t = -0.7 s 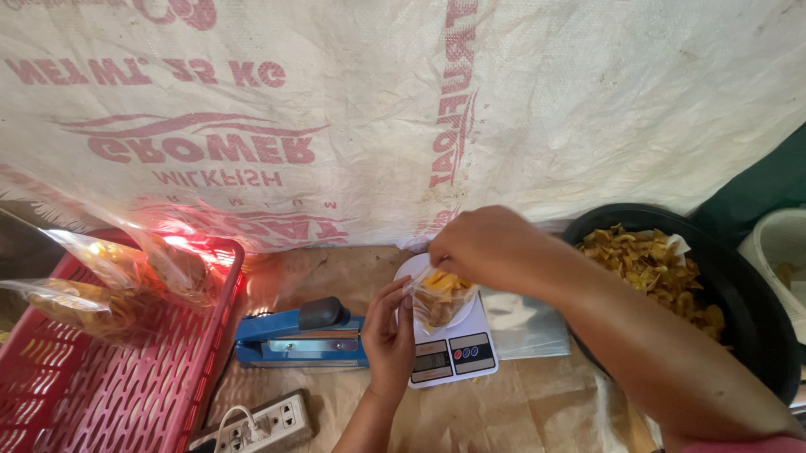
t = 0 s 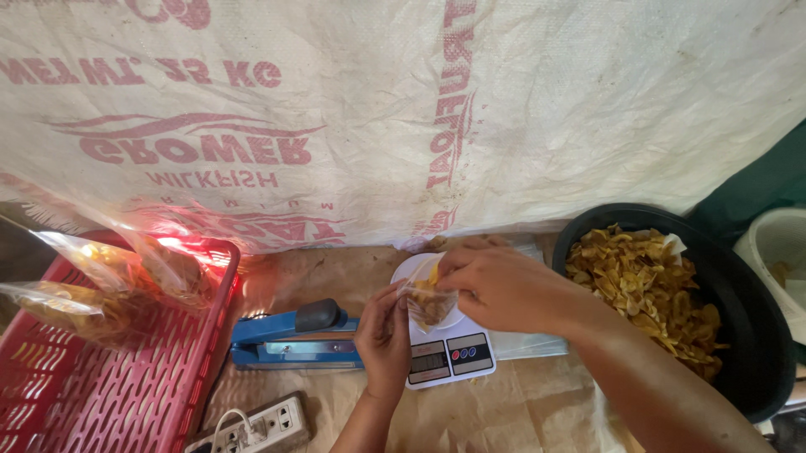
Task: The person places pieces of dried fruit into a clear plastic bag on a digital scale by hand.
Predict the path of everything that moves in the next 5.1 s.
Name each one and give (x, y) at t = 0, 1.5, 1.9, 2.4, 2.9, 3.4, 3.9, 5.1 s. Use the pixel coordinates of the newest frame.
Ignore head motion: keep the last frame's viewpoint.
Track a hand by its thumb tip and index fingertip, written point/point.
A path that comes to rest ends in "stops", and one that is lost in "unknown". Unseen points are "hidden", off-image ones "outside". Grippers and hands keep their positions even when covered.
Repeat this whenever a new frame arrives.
yellow dried fruit pieces: hidden hidden hidden (565, 259) (446, 266) hidden hidden hidden
right hand: (457, 295)/(435, 292) (642, 288)/(638, 278) (611, 294)/(612, 284) (576, 262)/(567, 243) (459, 268)/(453, 255) (452, 279)/(451, 268) (596, 267)/(608, 242) (652, 258)/(650, 252)

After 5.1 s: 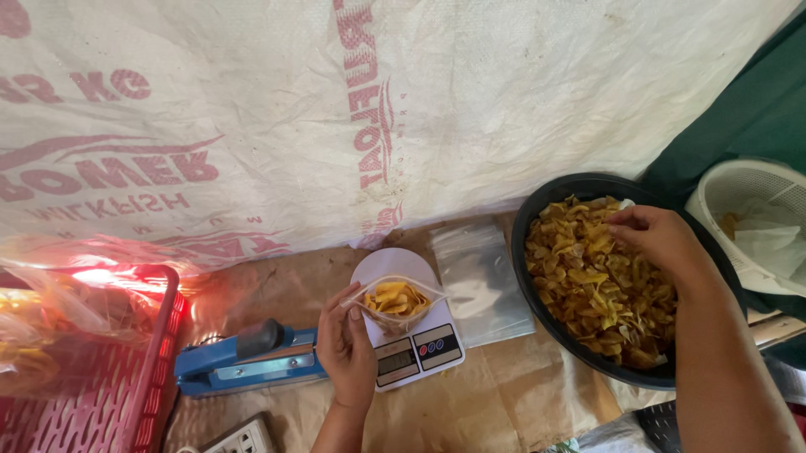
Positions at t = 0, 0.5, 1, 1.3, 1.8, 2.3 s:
clear plastic bag of dried fruit: (395, 305) (395, 305) (394, 303) (397, 306) (398, 296) (384, 278)
yellow dried fruit pieces: hidden hidden hidden hidden (496, 242) (387, 259)
left hand: (354, 308)/(361, 303) (354, 308)/(361, 302) (355, 306)/(360, 301) (357, 305)/(363, 296) (356, 292)/(363, 284) (351, 282)/(355, 274)
right hand: (610, 231)/(609, 225) (573, 243)/(584, 239) (599, 284)/(602, 277) (606, 278)/(608, 269) (512, 250)/(510, 231) (401, 257)/(397, 242)

